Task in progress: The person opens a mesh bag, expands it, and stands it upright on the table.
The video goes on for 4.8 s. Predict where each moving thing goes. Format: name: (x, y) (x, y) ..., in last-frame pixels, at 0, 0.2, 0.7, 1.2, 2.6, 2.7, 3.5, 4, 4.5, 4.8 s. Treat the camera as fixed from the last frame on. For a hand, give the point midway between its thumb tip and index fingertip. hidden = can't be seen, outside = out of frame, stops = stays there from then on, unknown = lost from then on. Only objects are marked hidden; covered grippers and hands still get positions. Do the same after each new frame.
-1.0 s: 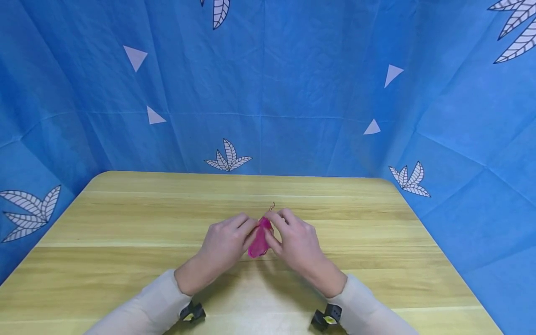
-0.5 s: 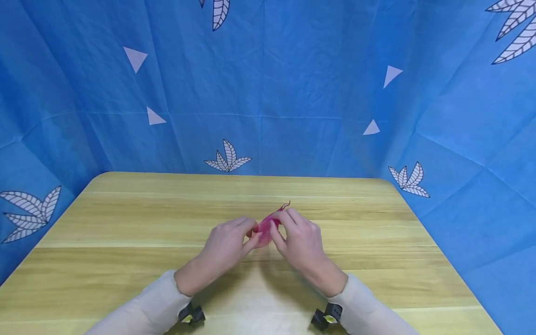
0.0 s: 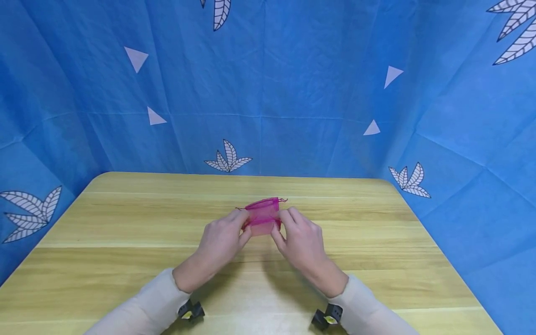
pink mesh drawstring bag: (263, 217) (262, 219) (260, 216) (260, 222) (260, 222) (261, 225) (260, 229) (258, 221) (258, 215) (256, 213)
right hand: (277, 221) (275, 224) (276, 224) (271, 225) (270, 226) (269, 227) (272, 224) (269, 232) stops

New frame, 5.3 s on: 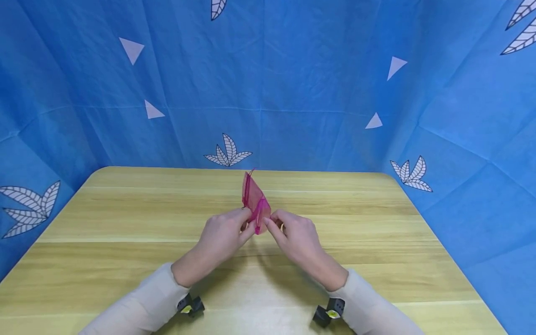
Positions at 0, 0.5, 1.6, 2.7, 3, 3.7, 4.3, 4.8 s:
pink mesh drawstring bag: (257, 204) (259, 206) (266, 211) (260, 213) (260, 213) (263, 218) (257, 222) (258, 228)
left hand: (254, 224) (255, 218) (260, 227) (241, 197) (242, 198) (244, 207) (249, 208) (258, 221)
right hand: (269, 223) (272, 219) (283, 206) (278, 210) (278, 211) (277, 212) (276, 208) (272, 213)

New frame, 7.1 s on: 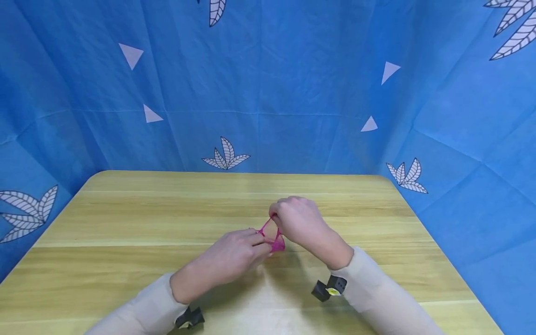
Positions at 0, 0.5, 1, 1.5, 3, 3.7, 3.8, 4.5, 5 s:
pink mesh drawstring bag: (271, 235) (270, 235) (266, 231) (264, 231) (262, 222) stops
left hand: (271, 253) (267, 243) (263, 233) (261, 233) (248, 212) (248, 213) (248, 213) (246, 214) (243, 213)

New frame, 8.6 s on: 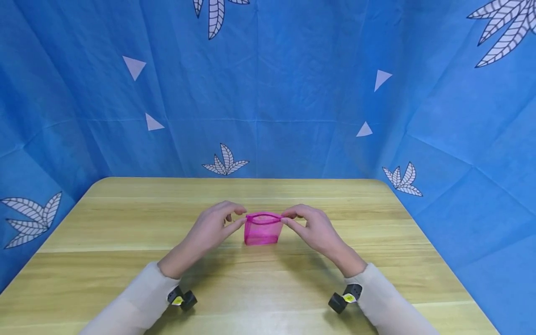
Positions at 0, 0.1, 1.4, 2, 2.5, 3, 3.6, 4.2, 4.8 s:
left hand: (249, 216) (249, 216) (251, 238) (245, 241) (245, 234) (248, 224) (249, 217) (246, 214) (251, 217)
right hand: (283, 218) (281, 218) (277, 237) (276, 236) (278, 231) (279, 226) (279, 214) (282, 211) (271, 219)

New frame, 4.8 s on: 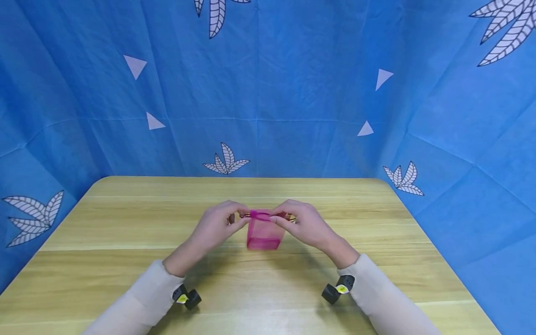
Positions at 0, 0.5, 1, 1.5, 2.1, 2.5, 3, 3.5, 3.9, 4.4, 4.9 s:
pink mesh drawstring bag: (265, 230) (267, 231) (268, 229) (268, 232) (276, 213) (273, 214) (253, 218) (261, 230) (257, 230) (263, 230) (260, 223)
right hand: (272, 218) (271, 220) (281, 214) (277, 214) (296, 196) (294, 199) (254, 221) (266, 222) (265, 221) (275, 221) (269, 222)

